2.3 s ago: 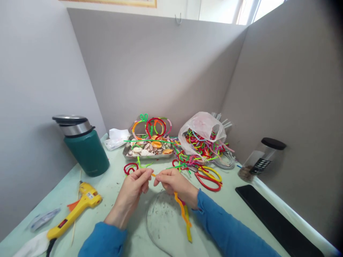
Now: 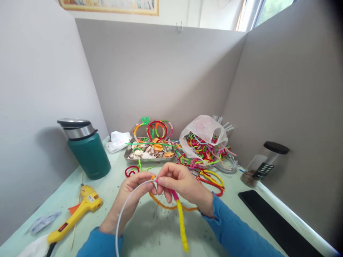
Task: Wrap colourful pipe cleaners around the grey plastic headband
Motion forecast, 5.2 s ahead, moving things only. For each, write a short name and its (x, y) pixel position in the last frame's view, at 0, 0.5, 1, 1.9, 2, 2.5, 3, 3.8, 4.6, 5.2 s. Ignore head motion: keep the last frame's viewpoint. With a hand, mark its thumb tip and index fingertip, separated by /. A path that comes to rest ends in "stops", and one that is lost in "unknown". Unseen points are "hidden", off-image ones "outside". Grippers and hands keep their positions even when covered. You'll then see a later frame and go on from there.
grey headband partly wrapped in yellow and pink: (149, 181) (148, 176) (149, 174) (146, 171) (145, 171) (146, 170) (146, 175) (147, 176) (149, 175) (149, 178)
orange pipe cleaner: (167, 208) (161, 209) (158, 220) (163, 220) (160, 213) (156, 220) (155, 223) (156, 223) (156, 222) (154, 222)
left hand: (153, 183)/(154, 177) (158, 178)/(159, 181) (158, 176)/(159, 181) (155, 174)/(156, 177) (154, 174)/(155, 175) (156, 174)/(153, 183) (156, 177)/(155, 185) (158, 178)/(156, 185) (159, 180)/(157, 185) (160, 182)/(157, 186)
right hand: (159, 180)/(160, 182) (158, 177)/(160, 176) (159, 176)/(158, 176) (157, 177)/(156, 176) (157, 177)/(157, 177) (157, 178)/(157, 176) (158, 180)/(156, 182) (159, 180)/(155, 178) (158, 179)/(157, 177) (158, 180)/(158, 182)

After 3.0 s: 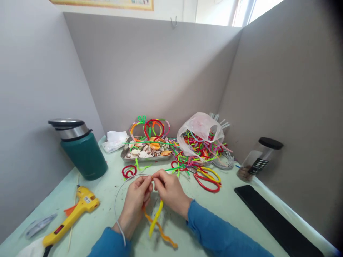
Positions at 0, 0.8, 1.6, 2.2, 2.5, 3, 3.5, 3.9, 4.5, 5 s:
grey headband partly wrapped in yellow and pink: (143, 175) (143, 175) (146, 174) (146, 177) (146, 176) (149, 171) (150, 176) (143, 179) (152, 179) (152, 177)
orange pipe cleaner: (152, 221) (154, 221) (153, 221) (151, 220) (152, 221) (164, 202) (178, 193) (162, 181) (169, 157) (164, 162)
left hand: (152, 176)/(152, 184) (155, 177)/(153, 184) (156, 179)/(154, 184) (157, 180)/(154, 185) (158, 180)/(156, 185) (156, 179)/(156, 177) (156, 182)/(155, 181) (154, 178)/(151, 181) (157, 184)/(162, 177) (156, 182)/(161, 185)
right hand: (155, 178)/(152, 181) (156, 179)/(152, 177) (155, 178)/(154, 176) (155, 179)/(155, 181) (157, 178)/(156, 181) (158, 176)/(159, 178) (156, 181)/(158, 186) (151, 183)/(154, 186) (161, 186)/(160, 186) (159, 183)/(160, 184)

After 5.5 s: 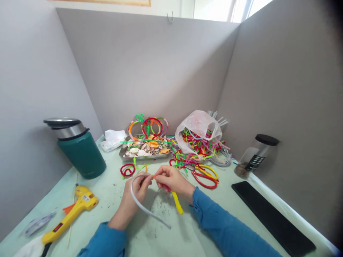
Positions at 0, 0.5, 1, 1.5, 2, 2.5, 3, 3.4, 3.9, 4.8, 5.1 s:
grey headband partly wrapped in yellow and pink: (146, 174) (148, 175) (149, 178) (150, 178) (152, 175) (149, 180) (146, 179) (149, 179) (150, 181) (152, 174) (152, 179)
orange pipe cleaner: (146, 168) (151, 183) (152, 188) (152, 190) (153, 193) (147, 214) (132, 189) (136, 192) (143, 184) (141, 162) (136, 170)
red and light green pipe cleaner spiral: (128, 170) (128, 170) (128, 170) (123, 173) (118, 172) stops
left hand: (153, 177)/(153, 185) (151, 173)/(156, 182) (154, 179)/(156, 186) (146, 170)/(153, 182) (154, 181)/(155, 184) (154, 181)/(151, 182) (154, 177)/(149, 183) (154, 180)/(155, 178) (156, 182)/(159, 175) (152, 177)/(149, 164) (153, 181)/(157, 175)
right hand: (155, 179)/(156, 178) (157, 177)/(157, 177) (158, 180)/(157, 180) (159, 177)/(157, 178) (161, 174)/(160, 174) (157, 181)/(156, 180) (154, 182)/(154, 182) (158, 180)/(158, 179) (157, 181)/(157, 181) (161, 176)/(161, 175) (161, 179)/(159, 179)

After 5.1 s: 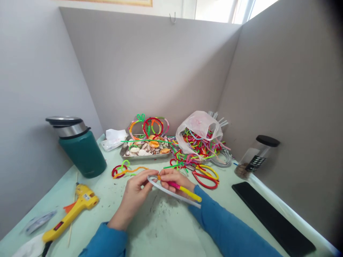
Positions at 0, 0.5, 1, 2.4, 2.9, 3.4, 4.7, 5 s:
grey headband partly wrapped in yellow and pink: (153, 178) (152, 179) (151, 181) (153, 186) (154, 186) (154, 181) (151, 181) (150, 181)
orange pipe cleaner: (137, 169) (134, 172) (154, 191) (156, 201) (149, 202) (132, 189) (136, 176) (154, 186)
left hand: (154, 180)/(158, 175) (155, 181)/(157, 181) (158, 181)/(156, 191) (156, 187)/(158, 189) (158, 182)/(157, 192) (152, 173)/(157, 184) (156, 179)/(157, 187) (156, 178)/(155, 191)

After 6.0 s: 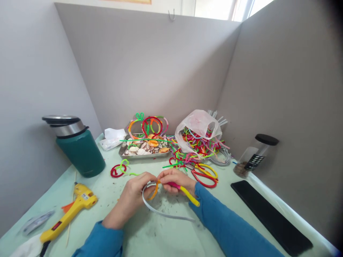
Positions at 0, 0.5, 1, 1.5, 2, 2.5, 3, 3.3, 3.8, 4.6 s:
grey headband partly wrapped in yellow and pink: (152, 183) (147, 182) (150, 180) (151, 181) (151, 181) (151, 181) (151, 180) (149, 180) (150, 181) (160, 171)
orange pipe cleaner: (154, 194) (146, 198) (144, 202) (143, 185) (148, 171) (129, 179) (125, 180) (123, 184) (125, 187) (145, 172)
left hand: (154, 185)/(158, 184) (155, 179)/(152, 185) (156, 180)/(153, 181) (156, 182)/(159, 177) (156, 181)/(151, 165) (153, 181)/(159, 178) (155, 180)/(155, 182) (155, 180)/(153, 184) (156, 182)/(155, 184) (134, 169)/(131, 163)
right hand: (161, 182)/(157, 182) (157, 182)/(155, 182) (159, 180)/(156, 181) (159, 181)/(158, 181) (159, 180)/(158, 180) (160, 180)/(159, 180) (159, 181)/(158, 181) (158, 182)/(158, 181) (155, 181)/(157, 181) (162, 173)/(164, 174)

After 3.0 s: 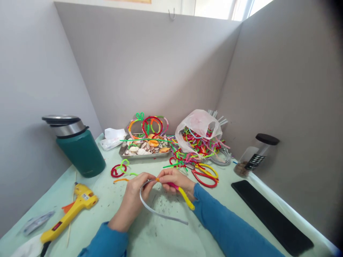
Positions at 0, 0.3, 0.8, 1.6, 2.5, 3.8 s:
grey headband partly wrapped in yellow and pink: (151, 180) (150, 180) (150, 181) (161, 170) (158, 180) (151, 179)
orange pipe cleaner: (125, 180) (124, 184) (125, 187) (145, 172) (148, 172) (137, 175)
left hand: (155, 180)/(156, 182) (155, 180)/(154, 184) (156, 182)/(155, 184) (135, 169)/(132, 163) (160, 186)/(159, 183) (155, 179)/(152, 182)
right hand: (159, 180)/(158, 181) (158, 181)/(158, 181) (156, 181)/(157, 181) (163, 173)/(164, 174) (162, 183)/(160, 183) (155, 181)/(156, 182)

